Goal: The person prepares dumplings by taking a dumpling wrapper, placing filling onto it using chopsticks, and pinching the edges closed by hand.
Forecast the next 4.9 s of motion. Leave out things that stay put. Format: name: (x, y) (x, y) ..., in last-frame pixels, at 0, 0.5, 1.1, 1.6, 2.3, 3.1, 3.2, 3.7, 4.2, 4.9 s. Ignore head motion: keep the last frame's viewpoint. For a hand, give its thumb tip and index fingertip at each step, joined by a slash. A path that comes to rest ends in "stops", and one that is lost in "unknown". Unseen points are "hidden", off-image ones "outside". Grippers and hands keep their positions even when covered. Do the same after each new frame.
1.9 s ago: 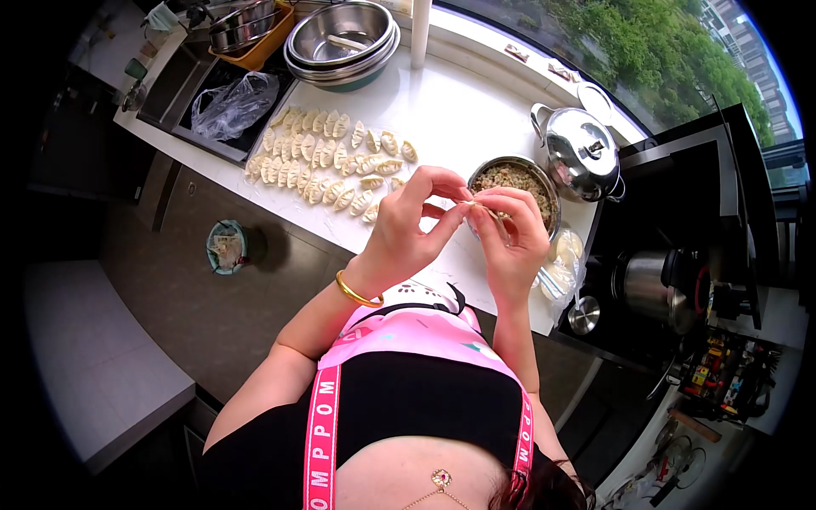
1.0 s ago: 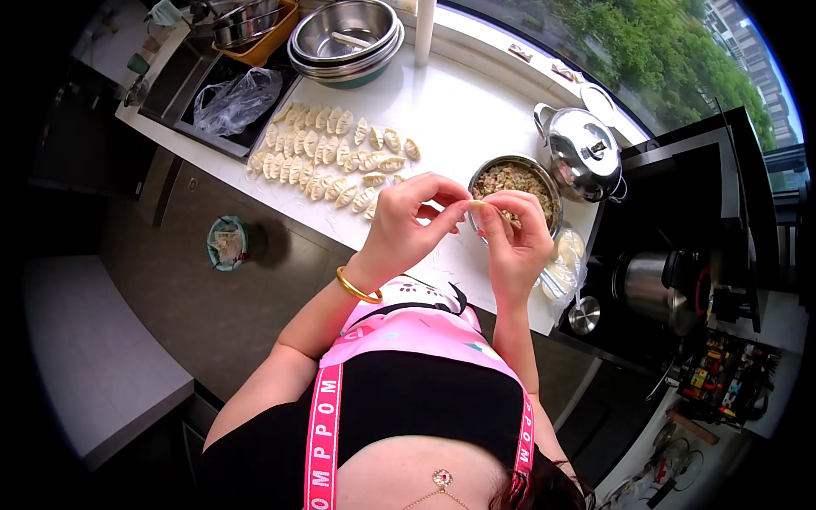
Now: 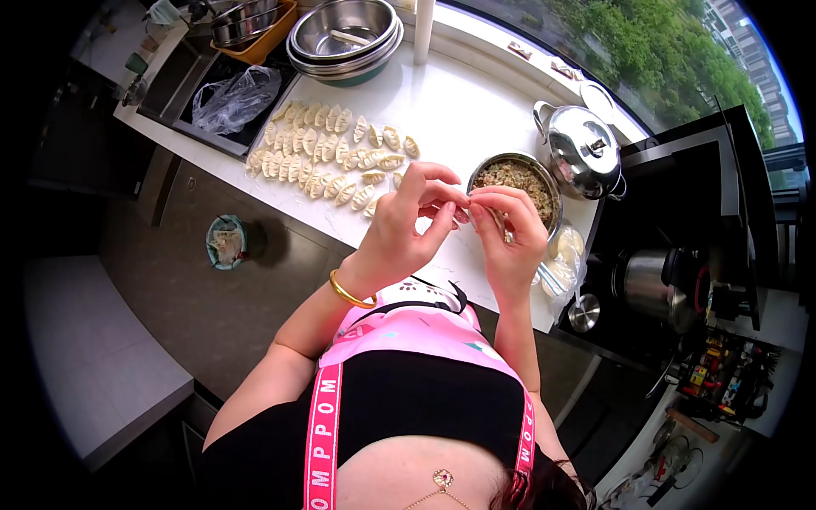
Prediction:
pleated dumpling: (485, 210) (488, 203) (469, 209) (466, 216) (466, 216) (459, 213) (457, 213) (459, 220) stops
left hand: (453, 205)/(449, 181) (456, 217)/(458, 188) (461, 220)/(467, 193) (467, 212)/(470, 202) (465, 215)/(469, 209) (462, 217)/(463, 200) (458, 216)/(462, 200) (463, 217)/(463, 209) (464, 223)/(465, 218) (455, 225)/(459, 215)
right hand: (472, 209)/(479, 200) (474, 203)/(478, 202) (476, 214)/(483, 184) (484, 215)/(486, 210) (480, 222)/(490, 219) (471, 216)/(479, 211) (471, 217)/(479, 208) (481, 224)/(490, 220) (475, 226)/(487, 221) (465, 221)/(476, 215)

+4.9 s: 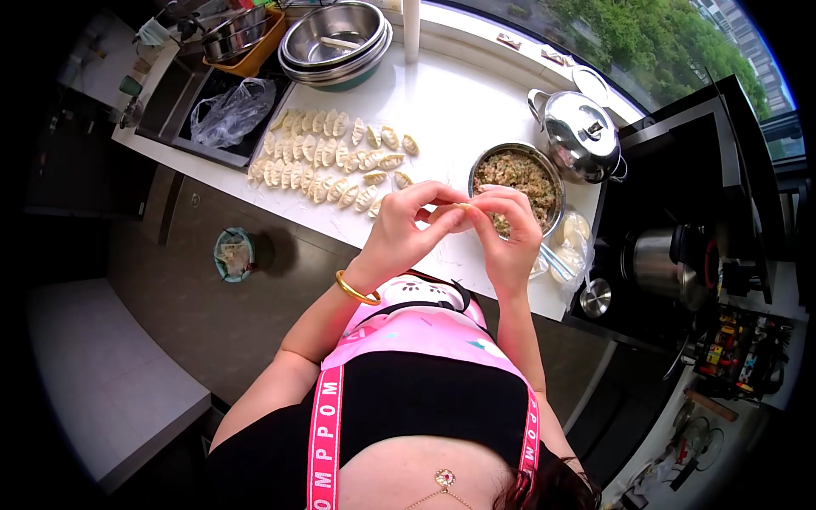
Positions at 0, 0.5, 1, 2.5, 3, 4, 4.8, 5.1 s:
pleated dumpling: (456, 213) (454, 210) (458, 209) (429, 218) (408, 201) (375, 201) (386, 202) (403, 203)
left hand: (457, 214)/(460, 204) (464, 210)/(461, 203) (468, 213)/(465, 196) (411, 247)/(402, 196) (325, 262)/(318, 237) (359, 196)/(361, 189) (339, 200)/(337, 176) (270, 202)/(247, 173)
right hand: (467, 209)/(477, 202) (477, 214)/(486, 213) (476, 206)/(481, 202) (448, 209)/(440, 213) (425, 195)/(419, 201) (392, 193)/(388, 194) (397, 195)/(396, 199) (414, 196)/(413, 203)

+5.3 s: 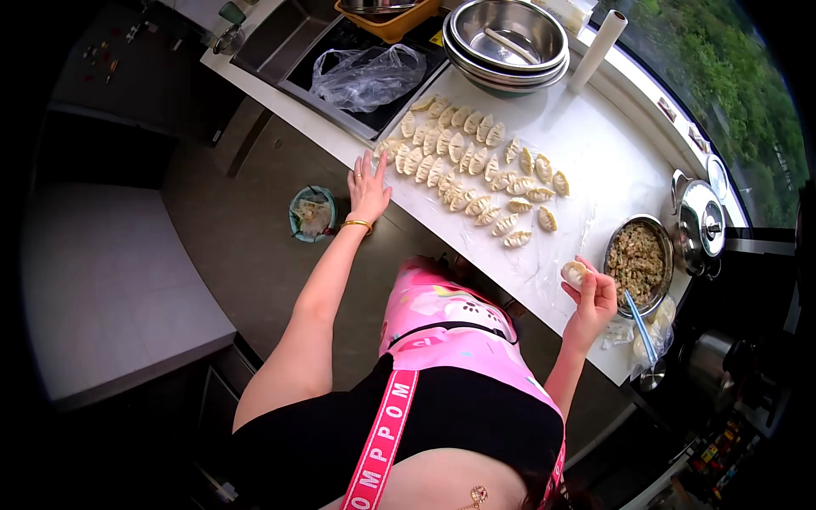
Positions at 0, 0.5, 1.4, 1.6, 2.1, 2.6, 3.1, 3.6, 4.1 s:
pleated dumpling: (575, 273) (571, 271) (575, 283) (577, 286) (578, 281) (573, 282) (568, 276) (545, 254) (535, 252)
left hand: (389, 188)/(385, 150) (411, 192)/(410, 161) unknown
right hand: (590, 272)/(584, 276) (587, 272)/(580, 274) (589, 285)/(583, 285) (590, 288)/(584, 286) (592, 282)/(584, 280) (579, 277)/(575, 273) (579, 274)/(571, 274) (548, 251)/(549, 254) (545, 252)/(549, 254)

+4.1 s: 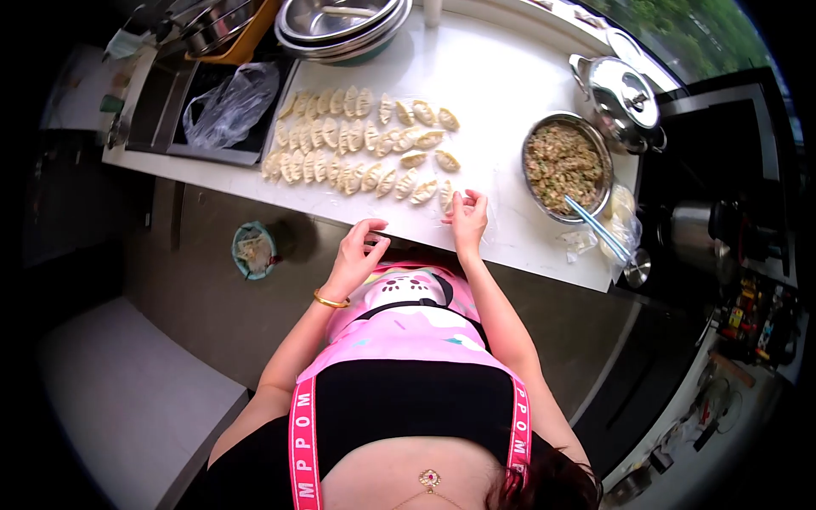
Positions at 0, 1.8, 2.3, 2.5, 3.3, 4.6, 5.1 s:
left hand: (386, 242)/(383, 226) (524, 247)/(522, 233) (519, 247)/(517, 232) (515, 248)/(513, 234) (512, 247)/(511, 234) (552, 171)/(601, 177) (550, 167)/(588, 160)
right hand: (457, 194)/(464, 193) (617, 239)/(627, 234) (622, 241)/(628, 238) (625, 239)/(627, 237) (629, 240)/(635, 238) (590, 272)/(589, 266) (593, 228)/(599, 220)

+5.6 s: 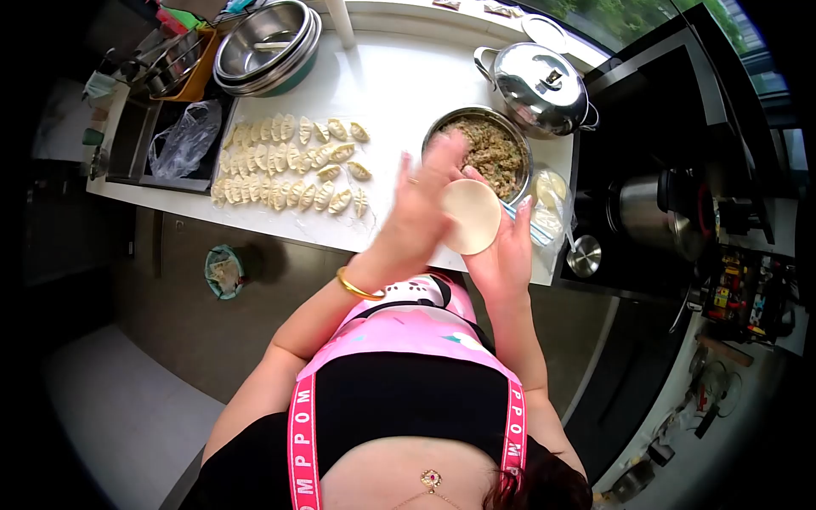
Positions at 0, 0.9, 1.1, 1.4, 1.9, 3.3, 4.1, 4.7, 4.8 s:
round dumpling wrapper: (468, 215) (406, 183) (379, 179) (383, 192) hidden (386, 193) (411, 172) (405, 172) (411, 169)
pair of light blue chopsticks: (533, 229) (533, 229) (533, 229) (519, 211) (539, 216) (515, 203) (554, 211) (557, 205) (563, 204)
left hand: (448, 212)/(453, 144) (345, 157)/(412, 140) (328, 155)/(387, 141) (336, 165)/(393, 154) unknown
right hand: (534, 197)/(470, 171) (489, 232)/(483, 212) (503, 240)/(508, 232) (519, 202)/(511, 204) (542, 208)/(535, 210) (536, 202)/(524, 201) (578, 215)/(565, 212) (582, 207)/(568, 205) (590, 206)/(575, 204)

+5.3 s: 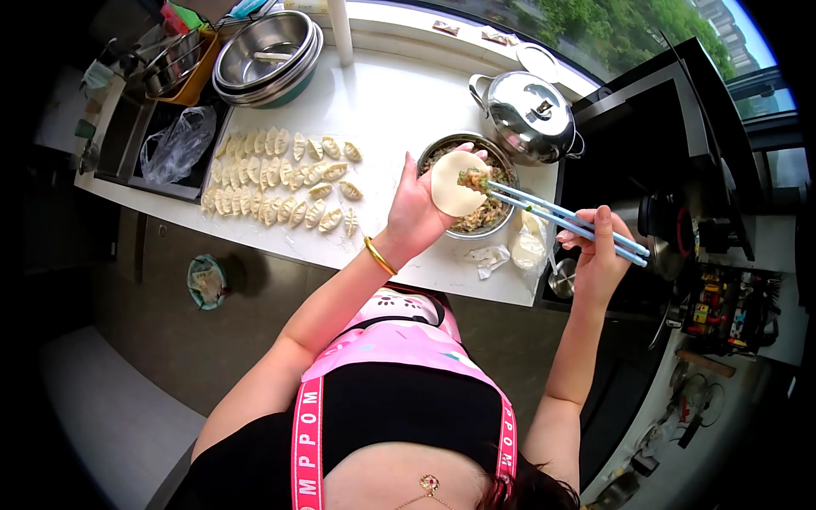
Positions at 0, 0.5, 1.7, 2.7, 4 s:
round dumpling wrapper: (459, 184) (455, 195) (443, 192) hidden hidden
pair of light blue chopsticks: (564, 219) (548, 194) (537, 216) stops
left hand: (408, 150)/(470, 147) (406, 163)/(466, 159) (389, 160)/(454, 155) unknown
right hand: (606, 207)/(582, 213) (553, 164)/(544, 174) (589, 215)/(570, 219) stops

